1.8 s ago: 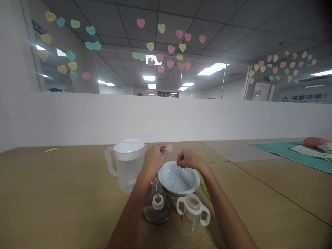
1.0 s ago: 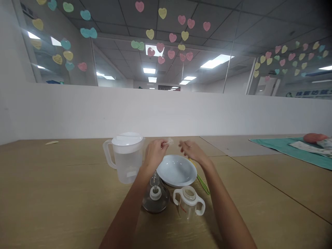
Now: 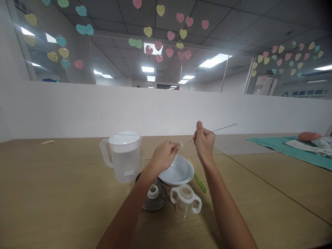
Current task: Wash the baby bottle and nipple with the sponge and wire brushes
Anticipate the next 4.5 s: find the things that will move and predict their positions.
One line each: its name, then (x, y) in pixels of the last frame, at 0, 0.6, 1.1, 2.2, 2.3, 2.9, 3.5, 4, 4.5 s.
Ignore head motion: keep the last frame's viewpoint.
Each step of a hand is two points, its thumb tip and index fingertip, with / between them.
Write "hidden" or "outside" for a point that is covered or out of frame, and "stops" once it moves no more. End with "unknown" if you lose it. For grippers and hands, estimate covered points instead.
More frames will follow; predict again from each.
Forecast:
thin wire brush: (212, 131) (208, 132) (198, 137) (180, 137) (180, 137) hidden hidden hidden (182, 153)
clear bottle straw with disc and weight: (181, 145) (181, 143) (182, 146) (175, 142) (177, 142) (179, 140) (194, 144) (183, 151) (177, 167)
left hand: (177, 147)/(181, 147) (178, 146)/(182, 149) (179, 149)/(181, 154) (175, 143)/(180, 146) (177, 144)/(182, 145) (179, 143)/(183, 147) (189, 149)/(194, 148) (178, 150)/(180, 152) (175, 165)/(176, 167)
right hand: (200, 121)/(196, 140) (195, 123)/(192, 139) (211, 121)/(198, 138) (191, 126)/(187, 140) (194, 125)/(190, 141) (186, 127)/(183, 142) (256, 115)/(240, 136) (262, 122)/(254, 135) (184, 142)/(187, 150)

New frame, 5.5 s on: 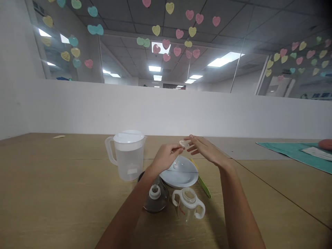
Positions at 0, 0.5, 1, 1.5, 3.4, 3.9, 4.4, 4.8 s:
clear bottle straw with disc and weight: (184, 145) (192, 142) (196, 150) (191, 159) (186, 187) stops
bottle nipple with white collar: (155, 192) (155, 192) (155, 192) (155, 192) (155, 192) (153, 194) (151, 180) (173, 154)
left hand: (183, 150)/(186, 153) (190, 160)/(183, 168) (186, 203)/(187, 190) (183, 198)/(182, 189) unknown
right hand: (188, 140)/(184, 144) (184, 145)/(185, 146) (185, 152)/(186, 156) (184, 161)/(186, 162) (184, 184)/(180, 169) (184, 180)/(181, 167) (184, 172)/(182, 162) (169, 160)/(163, 148)

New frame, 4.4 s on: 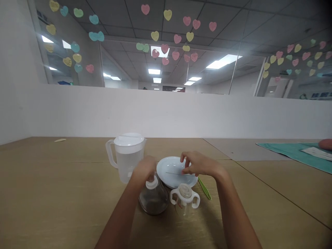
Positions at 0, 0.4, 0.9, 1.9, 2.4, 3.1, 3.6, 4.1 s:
bottle nipple with white collar: (151, 182) (172, 157) (185, 157) (207, 156) (201, 183) (198, 188) (196, 186) (190, 186)
left hand: (149, 180)/(153, 176) (170, 158)/(174, 158) (173, 162)/(181, 164) (195, 189)/(197, 183) (188, 193)/(193, 189) (188, 192)/(188, 186) (185, 192)/(185, 188) (185, 194)/(182, 184)
right hand: (184, 174)/(181, 164) (169, 162)/(163, 150) (178, 148)/(174, 150) (204, 148)/(201, 154) (192, 178)/(189, 176) (191, 182)/(189, 178) (190, 182)/(191, 177) (188, 178)/(186, 179)

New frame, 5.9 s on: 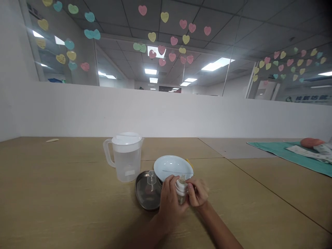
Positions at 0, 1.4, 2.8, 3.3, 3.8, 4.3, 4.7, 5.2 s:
left hand: (184, 196)/(180, 179) (184, 195)/(180, 173) (183, 196)/(175, 169) (183, 198)/(175, 169) (185, 198)/(181, 182) (174, 187)/(172, 171) (156, 174)/(154, 171) (153, 176)/(154, 172)
right hand: (191, 185)/(186, 184) (191, 177)/(186, 172) (182, 182)/(179, 183) (184, 188)/(181, 181) (182, 187)/(184, 182) stops

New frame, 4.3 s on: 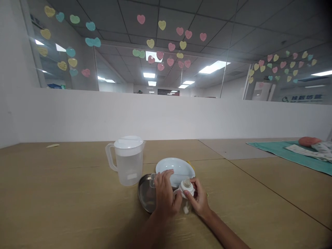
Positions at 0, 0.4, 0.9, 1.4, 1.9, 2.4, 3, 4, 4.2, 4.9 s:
clear bottle cap: (153, 181) (155, 179) (155, 179) (155, 181) (178, 183) (187, 182) stops
left hand: (177, 190)/(175, 173) (158, 177)/(156, 174) (156, 180)/(156, 175) (157, 183)/(156, 176) (177, 193)/(177, 186) (188, 197)/(191, 182) (186, 193)/(189, 180) (187, 193)/(189, 179) (187, 192)/(188, 179) (187, 196)/(181, 177)
right hand: (185, 192)/(187, 185) (185, 191)/(187, 185) (185, 192)/(187, 185) (185, 191)/(187, 185) (183, 193)/(185, 187) (185, 192)/(184, 184) (186, 191)/(191, 176) (184, 191)/(189, 176) (184, 190)/(189, 176) (187, 189)/(193, 172)

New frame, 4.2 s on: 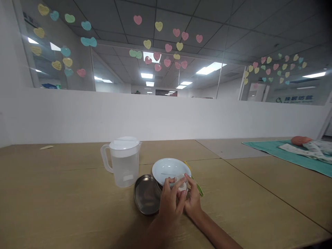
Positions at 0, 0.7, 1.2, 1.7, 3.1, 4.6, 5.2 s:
clear bottle cap: (181, 182) (181, 183) (182, 182) (184, 183) (181, 182) (183, 179) (187, 179)
left hand: (182, 192)/(184, 179) (183, 196)/(177, 177) (183, 196)/(176, 174) (185, 198)/(178, 174) (183, 198)/(178, 176) (186, 197)/(175, 171) (189, 197)/(177, 171)
right hand: (180, 190)/(185, 176) (183, 189)/(188, 173) (183, 190)/(186, 173) (185, 188)/(187, 174) (182, 191)/(180, 182) (182, 189)/(179, 179) (188, 189)/(182, 175)

